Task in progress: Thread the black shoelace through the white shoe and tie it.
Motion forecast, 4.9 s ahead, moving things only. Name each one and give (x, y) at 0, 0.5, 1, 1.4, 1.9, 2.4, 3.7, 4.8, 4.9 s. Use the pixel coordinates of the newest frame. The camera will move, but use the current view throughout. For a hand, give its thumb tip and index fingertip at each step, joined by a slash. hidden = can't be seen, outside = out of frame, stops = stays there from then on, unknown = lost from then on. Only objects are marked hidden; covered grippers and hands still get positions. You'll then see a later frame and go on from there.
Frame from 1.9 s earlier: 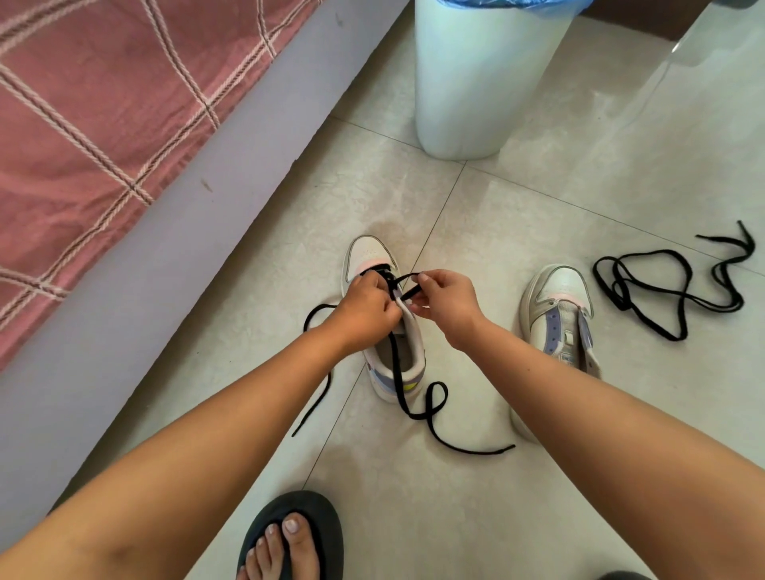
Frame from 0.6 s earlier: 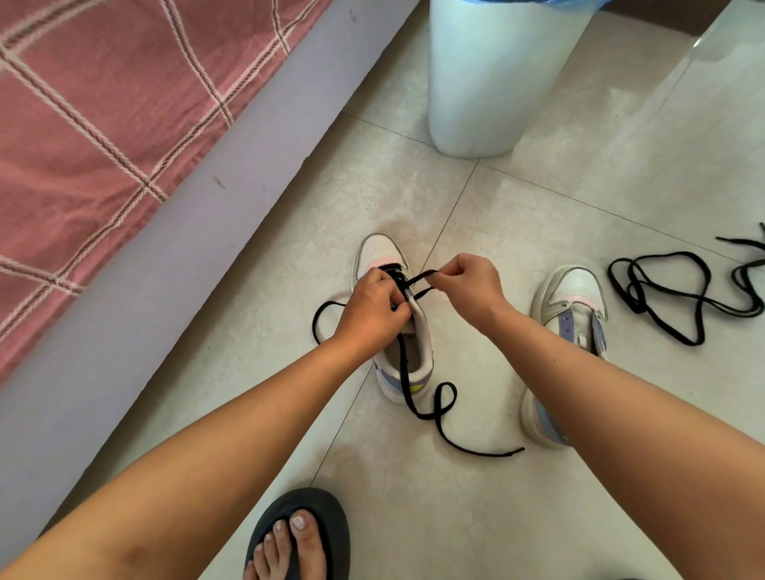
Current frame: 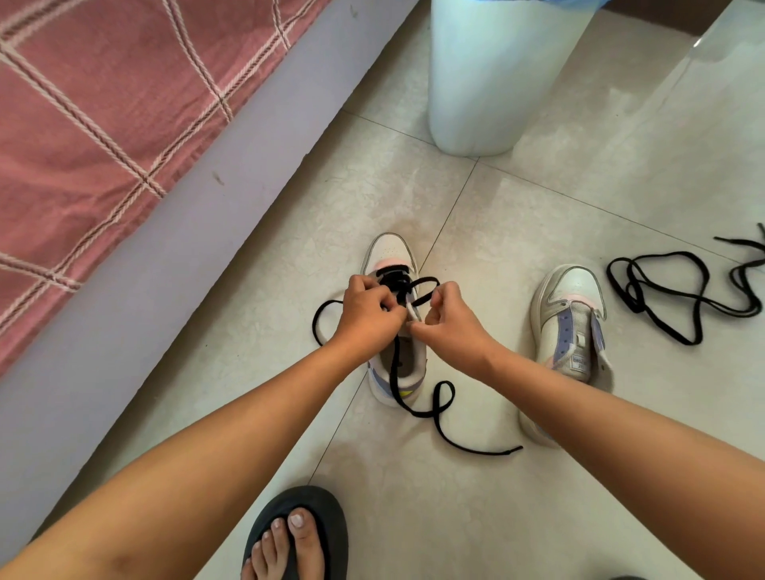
white sneaker: (396, 323) (401, 321) (402, 322) (403, 323) (406, 319) (406, 319) (406, 318) (424, 323) (425, 321)
black shoelace: (398, 282) (402, 290) (404, 291) (398, 285) (401, 282) (407, 276) (406, 278) (426, 290) (427, 289)
left hand: (397, 308)/(396, 313) (348, 318)/(346, 325) (339, 303)/(332, 309) (336, 295)/(331, 317) (311, 314)/(311, 335) (280, 378)/(291, 382) (392, 308)/(386, 312) (397, 330)/(386, 327) (398, 330)/(385, 322)
right hand: (409, 321)/(430, 307) (426, 313)/(441, 312) (424, 314)/(428, 303) (419, 318)/(415, 313) (431, 241)/(421, 245) (414, 242)/(415, 239) (399, 315)/(401, 314) (433, 360)/(437, 342) (428, 331)/(434, 315)

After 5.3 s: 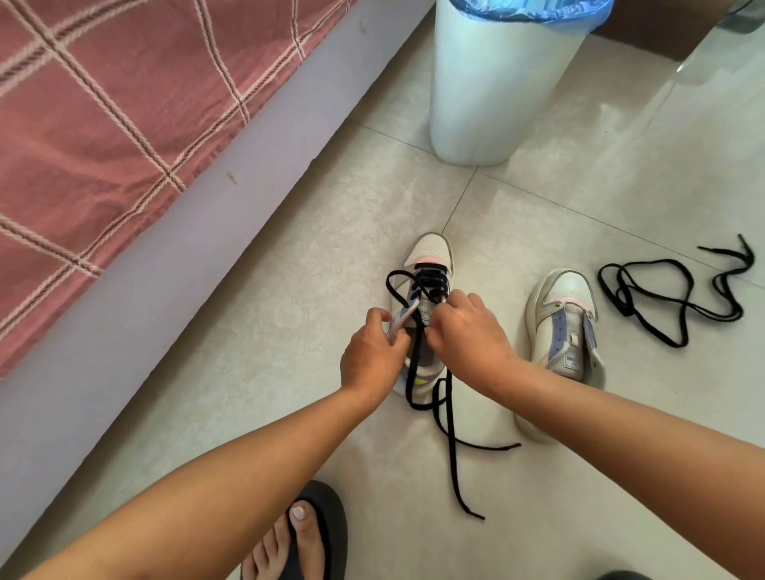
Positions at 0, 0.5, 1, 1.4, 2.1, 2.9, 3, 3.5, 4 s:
white sneaker: (424, 318) (424, 316) (422, 313) (421, 311) (418, 310) (399, 317) (393, 313) (378, 307) (376, 317)
black shoelace: (428, 288) (429, 286) (427, 283) (427, 281) (425, 284) (403, 285) (395, 281) (379, 277) (382, 281)
left hand: (402, 326)/(389, 316) (397, 327)/(390, 317) (403, 324)/(392, 314) (404, 318)/(393, 305) (390, 313)/(383, 306) (369, 319)/(362, 319) (364, 315)/(356, 315) (349, 307)/(339, 304) (379, 295)/(374, 304)
right hand: (427, 319)/(434, 313) (432, 411)/(440, 417) (435, 326)/(438, 345) (428, 323)/(433, 331) (491, 284)/(488, 277) (673, 250)/(658, 237) (685, 234)/(673, 231) (648, 267)/(641, 286) (449, 290)/(440, 309)

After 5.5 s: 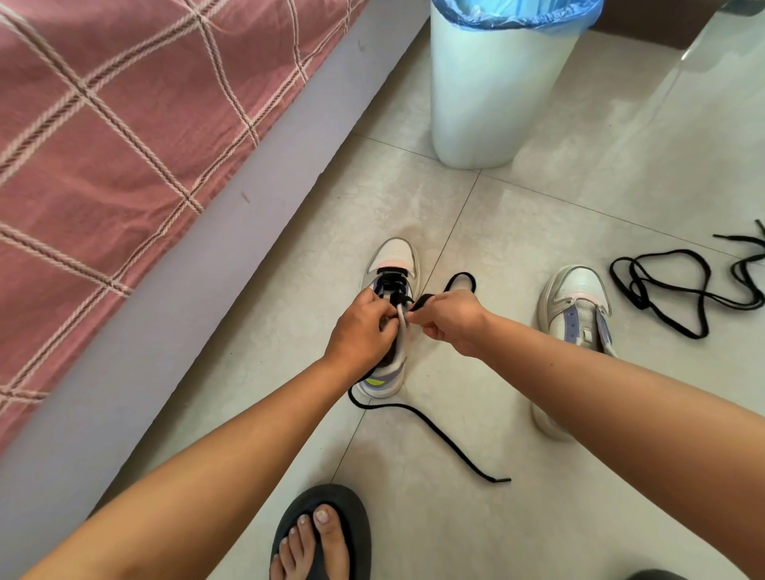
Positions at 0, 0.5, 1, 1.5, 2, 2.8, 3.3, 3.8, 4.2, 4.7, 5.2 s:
white sneaker: (390, 318) (404, 312) (421, 311) (420, 311) (420, 311) (423, 309) (425, 307) (424, 308) (424, 309) (428, 326) (428, 328)
black shoelace: (394, 289) (410, 283) (431, 285) (426, 283) (426, 282) (428, 285) (427, 281) (428, 284) (428, 284) (432, 303) (431, 306)
left hand: (394, 316)/(393, 315) (398, 309)/(396, 317) (281, 412)/(279, 418) (420, 304)/(412, 301) (420, 298)/(416, 318) (343, 358)/(337, 375) (365, 363)/(357, 377) (414, 311)/(396, 313) (419, 328)/(396, 339) (410, 289)/(408, 293) (425, 284)/(422, 290)
right hand: (409, 319)/(425, 310) (398, 317)/(423, 304) (447, 312)/(468, 299) (461, 298)/(474, 289) (441, 320)/(468, 306) (446, 315)/(455, 303) (447, 281)/(451, 291) (446, 305)/(455, 310) (447, 303)/(459, 300) (451, 302)/(455, 312) (445, 278)/(442, 279)

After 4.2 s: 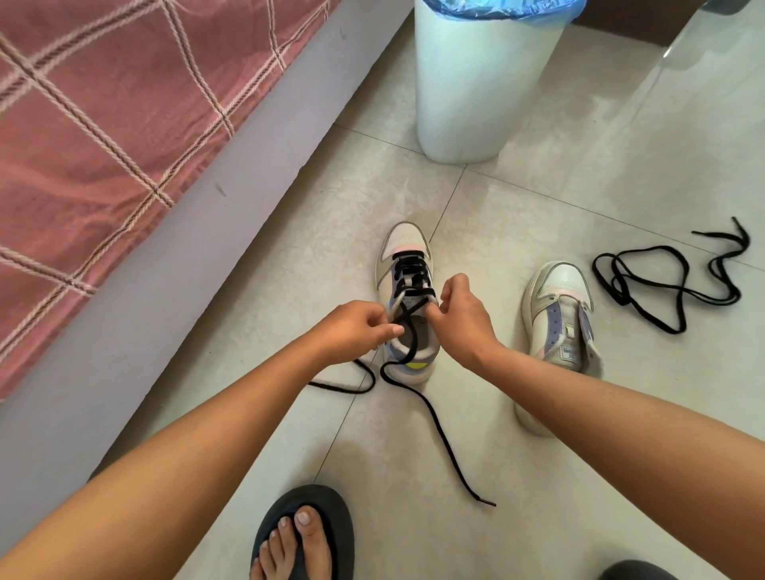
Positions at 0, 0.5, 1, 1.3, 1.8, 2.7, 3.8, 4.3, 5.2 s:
white sneaker: (408, 306) (411, 324) (412, 325) (412, 325) (414, 331) stops
black shoelace: (412, 281) (416, 300) (416, 303) (411, 313) (419, 311) (419, 312) (422, 314) (415, 312) (414, 310)
left hand: (402, 326)/(380, 338) (394, 285)/(392, 290) (409, 280)/(406, 286) (401, 278)/(405, 283) (412, 288)/(410, 295) (404, 290)/(406, 299) (408, 298)/(400, 303) (402, 281)/(396, 308) (404, 290)/(402, 305)
right hand: (431, 300)/(443, 297) (435, 299)/(439, 309) (430, 275)/(426, 275) (427, 284)/(419, 277) (432, 290)/(436, 291) (426, 291)/(436, 305) (427, 296)/(434, 312) (418, 285)/(428, 306) (420, 288)/(424, 299)

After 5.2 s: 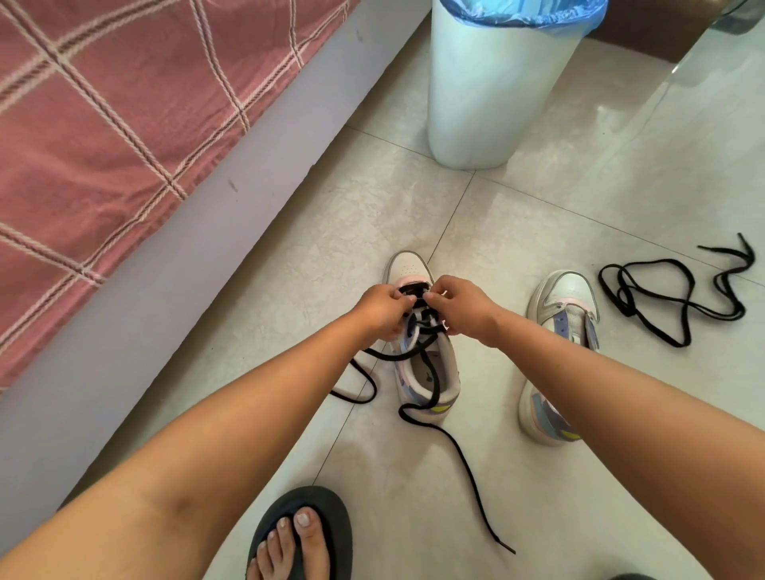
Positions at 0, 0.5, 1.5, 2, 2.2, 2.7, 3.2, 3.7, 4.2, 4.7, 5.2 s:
left hand: (410, 293)/(408, 308) (417, 310)/(405, 322) (415, 302)/(403, 315) (398, 308)/(396, 323) (399, 302)/(396, 323) (404, 313)/(407, 320) (407, 309)/(409, 324) (404, 303)/(405, 316) (408, 322)/(393, 328) (418, 331)/(412, 330) (402, 319)/(402, 325)
right hand: (427, 291)/(431, 303) (424, 304)/(448, 321) (427, 307)/(441, 318) (442, 313)/(444, 316) (429, 313)/(431, 323) (434, 322)/(432, 321) (428, 316)/(434, 323) (432, 313)/(438, 319) (421, 321)/(452, 346) (420, 337)/(425, 330) (441, 316)/(445, 328)

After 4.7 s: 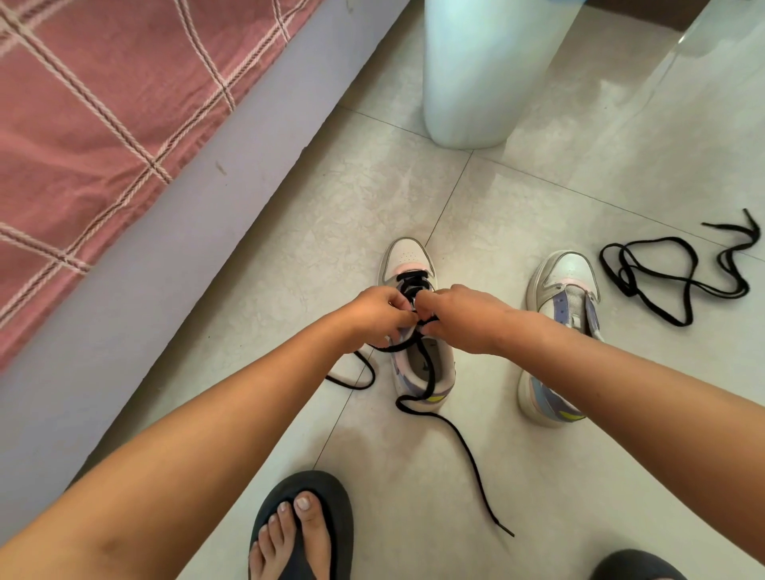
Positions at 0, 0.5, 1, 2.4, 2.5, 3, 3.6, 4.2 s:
left hand: (415, 315)/(410, 314) (398, 304)/(399, 309) (390, 301)/(394, 317) (412, 343)/(403, 358) (409, 339)/(403, 351) (396, 359)/(383, 367) (423, 362)/(375, 306) (447, 325)/(393, 299)
right hand: (417, 322)/(422, 314) (438, 300)/(442, 311) (448, 301)/(451, 303) (427, 327)/(447, 359) (423, 323)/(443, 352) (413, 336)/(415, 344) (422, 347)/(428, 371) (423, 388)/(443, 443)

